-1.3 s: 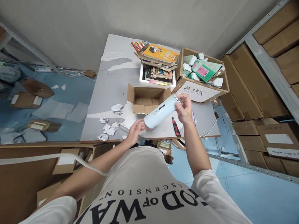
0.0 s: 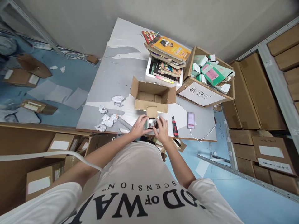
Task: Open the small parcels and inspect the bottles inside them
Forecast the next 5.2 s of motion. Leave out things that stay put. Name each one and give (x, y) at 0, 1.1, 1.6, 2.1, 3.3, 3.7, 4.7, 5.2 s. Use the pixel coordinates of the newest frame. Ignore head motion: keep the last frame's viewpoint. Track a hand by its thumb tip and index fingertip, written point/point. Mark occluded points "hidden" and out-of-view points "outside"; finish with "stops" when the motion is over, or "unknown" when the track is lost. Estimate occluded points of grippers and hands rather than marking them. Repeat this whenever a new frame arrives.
green and pink product box: (150, 123) (153, 123) (151, 122) (152, 121) (226, 68) stops
opened small cardboard box: (152, 97) (152, 97) (152, 97) (152, 97) (152, 97) (154, 96) (157, 114) (157, 114)
left hand: (151, 129)/(150, 117) (153, 130)/(156, 127) (152, 127)/(152, 118) (149, 127)/(155, 115) (138, 119)/(134, 115) (142, 109)/(139, 103) (141, 119)/(137, 117) (139, 108)/(135, 114)
right hand: (153, 127)/(155, 119) (156, 113)/(156, 108) (152, 130)/(150, 123) (153, 127)/(151, 122) (219, 90)/(231, 87) (163, 110)/(164, 104) (168, 124)/(167, 123) (166, 117)/(165, 120)

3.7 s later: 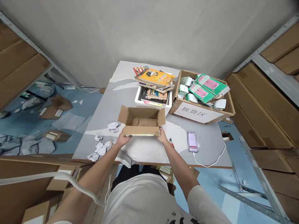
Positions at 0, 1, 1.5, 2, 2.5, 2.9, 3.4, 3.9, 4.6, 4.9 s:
opened small cardboard box: (142, 121) (143, 140) (143, 139) (143, 135) stops
red and black utility knife: (171, 143) (171, 143) (171, 143) (171, 143) (172, 144) (175, 143) (138, 134) (135, 136) (164, 137) (155, 134)
left hand: (132, 134)/(131, 129) (128, 147)/(127, 144) (127, 136)/(125, 142) (131, 132)/(127, 137) (143, 146)/(142, 142) stops
right hand: (155, 134)/(156, 128) (159, 151)/(159, 148) (157, 142)/(158, 145) (157, 135)/(159, 139) (169, 146)/(172, 143) (175, 148)/(175, 143) (144, 137)/(135, 133) (141, 140)/(134, 134) (171, 139)/(162, 136) (162, 138)/(152, 135)

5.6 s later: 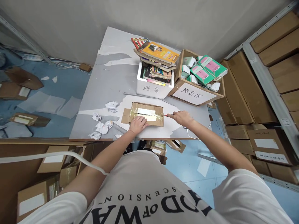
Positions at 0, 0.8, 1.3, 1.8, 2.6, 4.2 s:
opened small cardboard box: (146, 114) (146, 115) (147, 116) (147, 116) (148, 117) (182, 163)
red and black utility knife: (171, 115) (171, 126) (172, 126) (171, 123) (172, 127) (172, 127)
bunch of crumpled white paper: (103, 124) (103, 124) (105, 122) (101, 116) (113, 112) (172, 146)
left hand: (149, 125)/(148, 122) (140, 129)/(142, 121) (111, 127)/(102, 123) (101, 117)/(100, 117) (115, 111)/(112, 104) (176, 147)/(170, 144)
right hand: (178, 117)/(168, 115) (171, 128)/(172, 126) (165, 123)/(170, 119) (167, 124)/(170, 121) (164, 126)/(166, 124) (188, 177)/(187, 176)

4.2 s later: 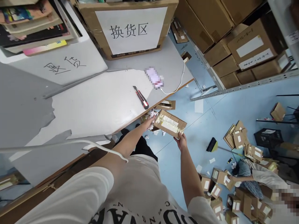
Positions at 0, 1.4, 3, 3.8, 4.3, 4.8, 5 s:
sealed cardboard parcel with white labels: hidden (68, 187) (68, 187) (62, 197) (57, 206) outside outside
left hand: (155, 116)/(151, 115) outside (69, 200)/(73, 200) unknown
right hand: (180, 133)/(179, 131) (32, 172)/(32, 158) (69, 178)/(66, 177) unknown

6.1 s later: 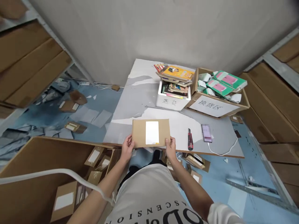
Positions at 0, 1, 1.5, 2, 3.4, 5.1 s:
sealed cardboard parcel with white labels: (151, 133) (170, 127) (169, 127) (169, 127) (166, 128) (164, 129)
left hand: (134, 141)/(133, 135) (159, 135)/(155, 128) (155, 139)/(153, 129) (156, 134)/(156, 132) (154, 138)/(153, 134) (155, 131)/(153, 126)
right hand: (167, 140)/(168, 137) (181, 134)/(182, 134) (180, 137)/(181, 134) (180, 137)/(180, 134) (176, 141)/(178, 134) (179, 137)/(180, 133)

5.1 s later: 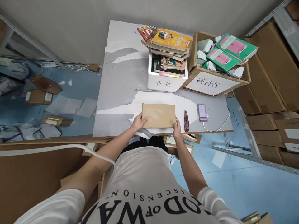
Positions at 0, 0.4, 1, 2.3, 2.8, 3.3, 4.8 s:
left hand: (148, 119)/(146, 114) (146, 130)/(145, 120) (145, 119)/(145, 112) (147, 121)/(146, 120) (147, 111)/(145, 114) (143, 115)/(141, 114) (164, 123)/(167, 120)
right hand: (175, 122)/(176, 118) (167, 128)/(171, 121) (173, 121)/(173, 119) (170, 124)/(171, 115) (174, 111)/(172, 117) (180, 116)/(177, 115) (185, 114)/(182, 116)

